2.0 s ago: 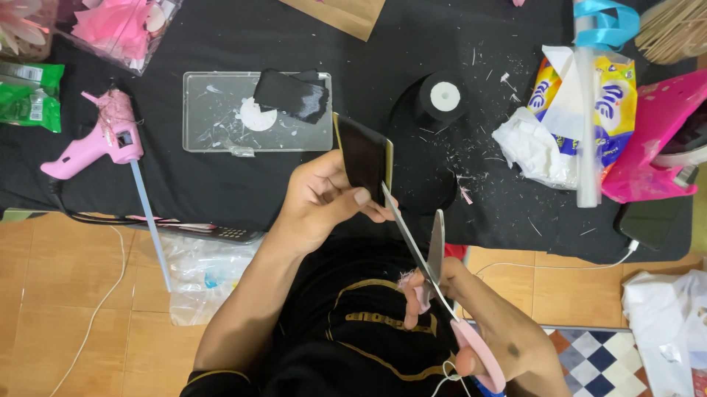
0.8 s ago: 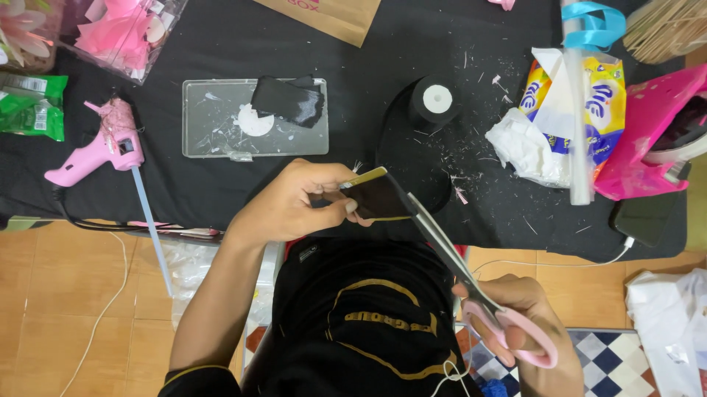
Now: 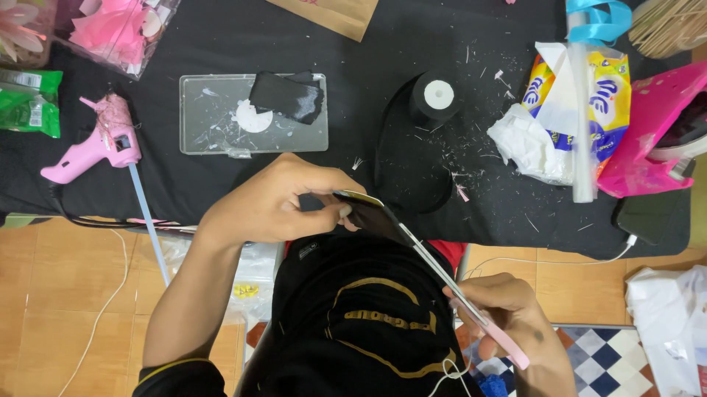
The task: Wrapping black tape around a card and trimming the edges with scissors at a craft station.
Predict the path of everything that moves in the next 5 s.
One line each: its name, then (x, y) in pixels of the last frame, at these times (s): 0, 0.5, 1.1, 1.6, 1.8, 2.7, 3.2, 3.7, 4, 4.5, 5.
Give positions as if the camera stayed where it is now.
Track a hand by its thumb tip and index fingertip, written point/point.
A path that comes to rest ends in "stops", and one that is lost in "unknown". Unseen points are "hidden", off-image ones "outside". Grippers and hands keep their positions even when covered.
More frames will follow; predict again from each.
pink-handled scissors: (460, 296) (457, 301) (457, 297) (453, 291) (457, 293) (447, 284) (470, 286) (487, 190) (492, 204) (518, 212) (518, 212)
gold card: (371, 215) (376, 228) (383, 224) (384, 224) (386, 226) (390, 230) (390, 233) (384, 200) (384, 185) (434, 201) (467, 165)
folded black ribbon piece: (373, 218) (379, 232) (386, 227) (386, 227) (387, 230) (392, 234) (392, 236) (386, 203) (388, 190) (434, 203) (467, 162)
left hand: (339, 211)/(370, 210) (333, 216)/(376, 218) (339, 214)/(379, 215) (335, 214)/(381, 216) (340, 217)/(384, 220) (343, 220)/(378, 234) (343, 219)/(375, 235) (338, 203)/(373, 202) (344, 192)/(370, 186) (367, 186)/(391, 193) (446, 174)/(451, 141)
right hand: (489, 354)/(444, 295) (490, 356)/(436, 299) (477, 349)/(437, 291) (479, 340)/(431, 285) (477, 343)/(435, 286) (462, 343)/(421, 302) (482, 334)/(443, 309) (495, 224)/(505, 200) (509, 235)/(515, 207) (435, 215)/(438, 202) (473, 183)/(469, 188)

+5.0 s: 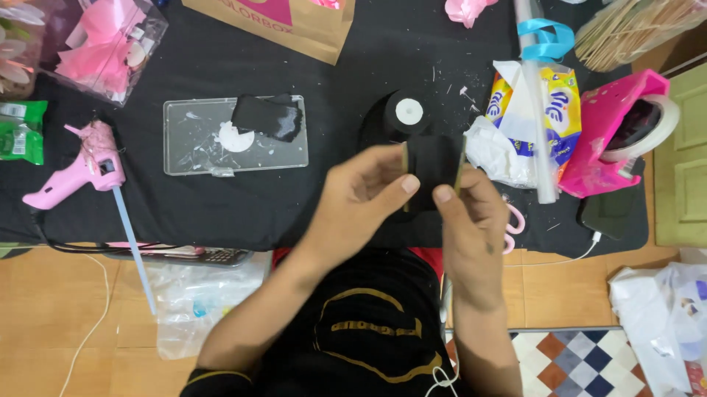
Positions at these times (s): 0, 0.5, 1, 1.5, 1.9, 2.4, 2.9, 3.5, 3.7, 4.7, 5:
gold card: (433, 172) (417, 179) (395, 177) (163, 129) (187, 133) (317, 173) (349, 149) (364, 147) (366, 148) (305, 165) (288, 170)
folded black ribbon piece: (433, 170) (415, 176) (402, 173) (158, 131) (185, 134) (317, 172) (350, 150) (368, 150) (371, 150) (392, 163) (386, 163)
left hand: (414, 181)/(418, 151) (403, 187)/(390, 155) (377, 171)/(383, 162) (135, 139)/(139, 139) (159, 140)/(167, 140) (298, 161)/(310, 152) (330, 159)/(336, 149) (347, 159)/(348, 150) (349, 161)/(351, 151) (361, 189)/(352, 167) (371, 181)/(368, 163)
right hand: (440, 188)/(437, 193) (427, 189)/(425, 195) (419, 191)/(406, 195) (288, 139)/(283, 135) (268, 104)/(266, 77) (336, 161)/(339, 160) (369, 160)/(366, 140) (369, 156)/(370, 148) (368, 156)/(363, 154) (400, 169)/(390, 159) (395, 174)/(386, 163)

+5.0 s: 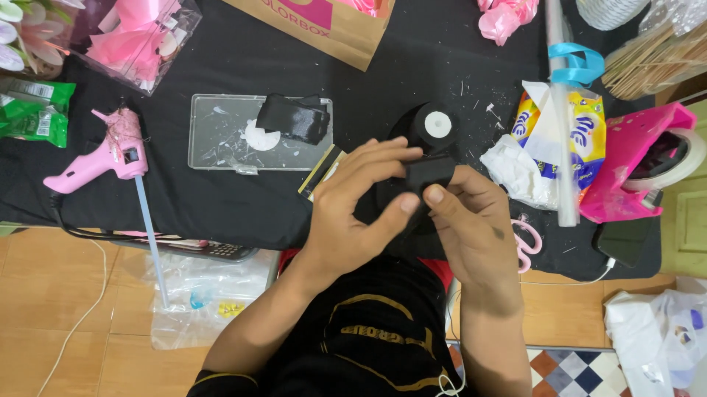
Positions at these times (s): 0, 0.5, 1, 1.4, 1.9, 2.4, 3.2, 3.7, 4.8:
folded black ribbon piece: (426, 179) (428, 177) (434, 180) (427, 194) (416, 178) (415, 175) (415, 173) (414, 170) (380, 136)
left hand: (414, 197)/(410, 177) (402, 204)/(399, 187) (410, 193)/(424, 134) (396, 185)/(426, 161) (395, 176)/(427, 153) (396, 167)/(428, 144) (394, 164)/(428, 139) (416, 198)/(421, 134) (372, 161)/(391, 166)
right hand: (432, 189)/(423, 177) (434, 183)/(425, 172) (447, 199)/(436, 204) (436, 200)/(415, 184) (422, 184)/(418, 175) (427, 173)/(426, 169) (426, 169)/(426, 175) (429, 167)/(431, 184) (493, 241)/(496, 209)

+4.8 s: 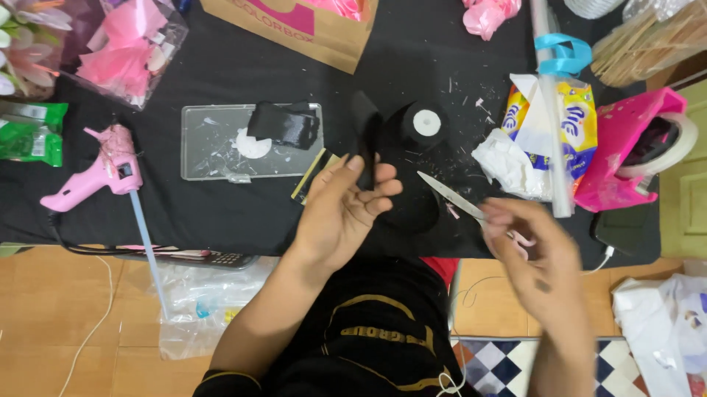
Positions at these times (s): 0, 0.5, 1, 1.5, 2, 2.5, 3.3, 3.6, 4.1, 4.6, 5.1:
pink-handled scissors: (479, 216) (485, 225) (516, 313) (514, 294) (504, 288) (497, 297) (476, 285) (473, 289) (472, 287) (506, 226) (474, 216)
folded black ribbon piece: (368, 138) (368, 141) (380, 165) (405, 187) (404, 191) (398, 200) (407, 213) (404, 217) (413, 226) (339, 172) (281, 123)
left hand: (361, 163)/(380, 166) (361, 164)/(380, 168) (365, 177)/(390, 176) (385, 192)/(401, 196) (376, 194)/(396, 199) (369, 189)/(389, 189) (374, 205)/(390, 206) (374, 202)/(392, 206) (379, 214)/(390, 224) (307, 176)/(324, 178) (258, 116)/(256, 140)
right hand: (487, 236)/(488, 204) (495, 261)/(496, 224) (558, 365)/(472, 310) (548, 355)/(457, 283) (548, 338)/(464, 286) (516, 336)/(453, 299) (504, 332)/(446, 280) (496, 334)/(444, 285) (498, 335)/(441, 286) (497, 260)/(526, 226) (486, 243)/(497, 224)

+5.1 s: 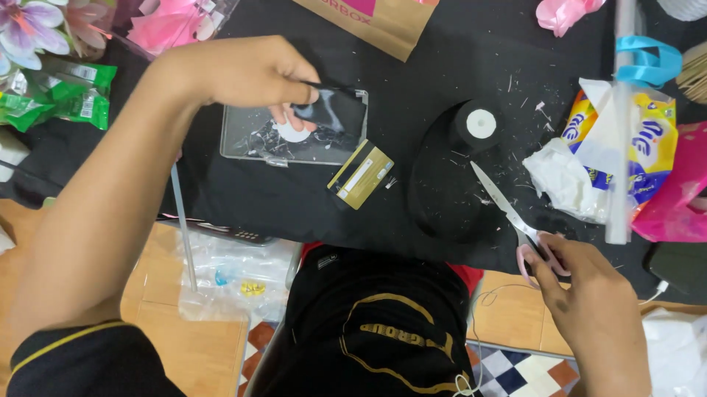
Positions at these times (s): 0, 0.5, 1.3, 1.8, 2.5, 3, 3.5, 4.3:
pink-handled scissors: (524, 229) (544, 235) stops
folded black ribbon piece: (329, 107) (375, 138) (409, 178) (452, 169) (427, 162) (409, 170) (418, 170) (441, 172)
left hand: (306, 97)/(301, 122) (343, 124)/(321, 146) (390, 174)/(401, 157) (409, 184)/(422, 170) (390, 184)/(400, 166) (393, 177)/(416, 190) (402, 190)/(419, 204) (417, 188)/(437, 188)
right hand: (529, 258)/(545, 239) (407, 178)/(433, 116) (455, 186)/(484, 135) (459, 166)/(473, 140) (444, 171)/(457, 155) (425, 178)/(438, 147) (419, 181)/(443, 139) (458, 178)/(471, 144)

